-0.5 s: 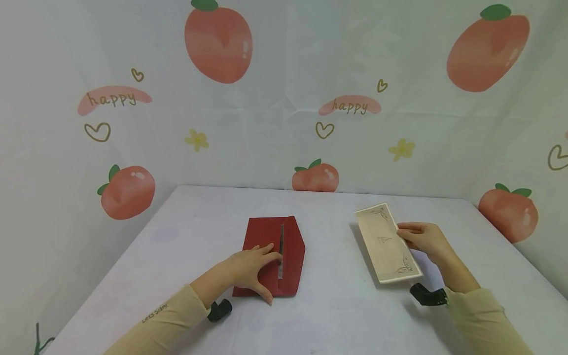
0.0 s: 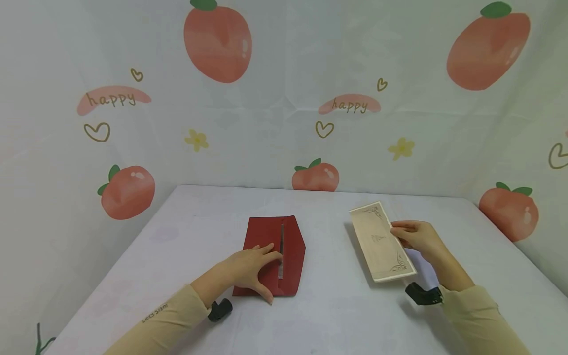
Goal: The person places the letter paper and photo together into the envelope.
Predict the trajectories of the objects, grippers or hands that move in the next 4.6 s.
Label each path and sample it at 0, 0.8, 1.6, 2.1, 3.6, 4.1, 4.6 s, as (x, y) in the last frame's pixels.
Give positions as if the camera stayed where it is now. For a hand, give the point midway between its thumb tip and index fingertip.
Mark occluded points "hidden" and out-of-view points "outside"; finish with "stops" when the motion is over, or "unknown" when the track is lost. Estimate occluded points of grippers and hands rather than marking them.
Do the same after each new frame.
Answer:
cream letter paper with photo: (381, 242) (372, 241) (362, 241) (354, 241) (335, 243) (328, 246) (321, 248)
right hand: (391, 229) (380, 228) (372, 228) (364, 227) (345, 228) (337, 229) (331, 231)

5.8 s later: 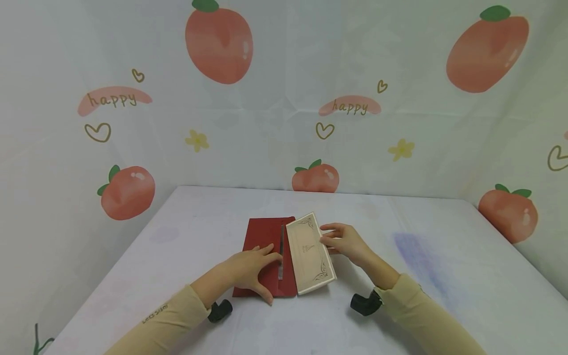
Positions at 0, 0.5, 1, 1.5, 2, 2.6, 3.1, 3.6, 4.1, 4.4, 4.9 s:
cream letter paper with photo: (310, 252) (308, 252) (304, 251) (302, 251) (300, 251) (296, 253) (294, 253) stops
right hand: (319, 235) (317, 235) (314, 234) (311, 235) (310, 237) (307, 240) (305, 242) (304, 243) (302, 243) stops

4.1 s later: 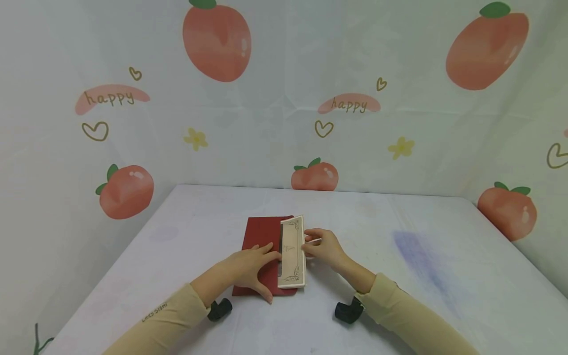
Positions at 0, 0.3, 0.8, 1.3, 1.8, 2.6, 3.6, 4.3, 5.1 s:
right hand: (301, 242) (300, 243) (297, 243) (295, 243) (295, 242) (292, 243) (290, 243) stops

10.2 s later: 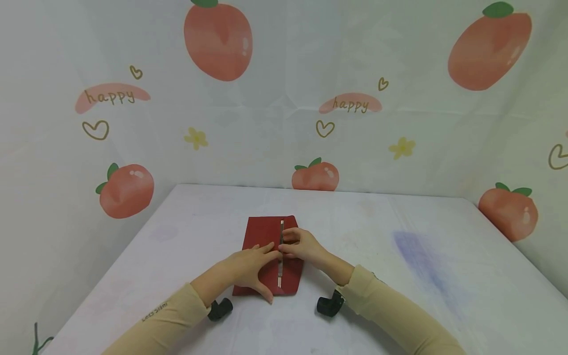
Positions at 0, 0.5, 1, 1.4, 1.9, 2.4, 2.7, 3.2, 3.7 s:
right hand: (278, 243) (277, 242) (276, 243) (276, 243) (276, 243) (276, 243) (279, 241) (298, 234) (326, 227)

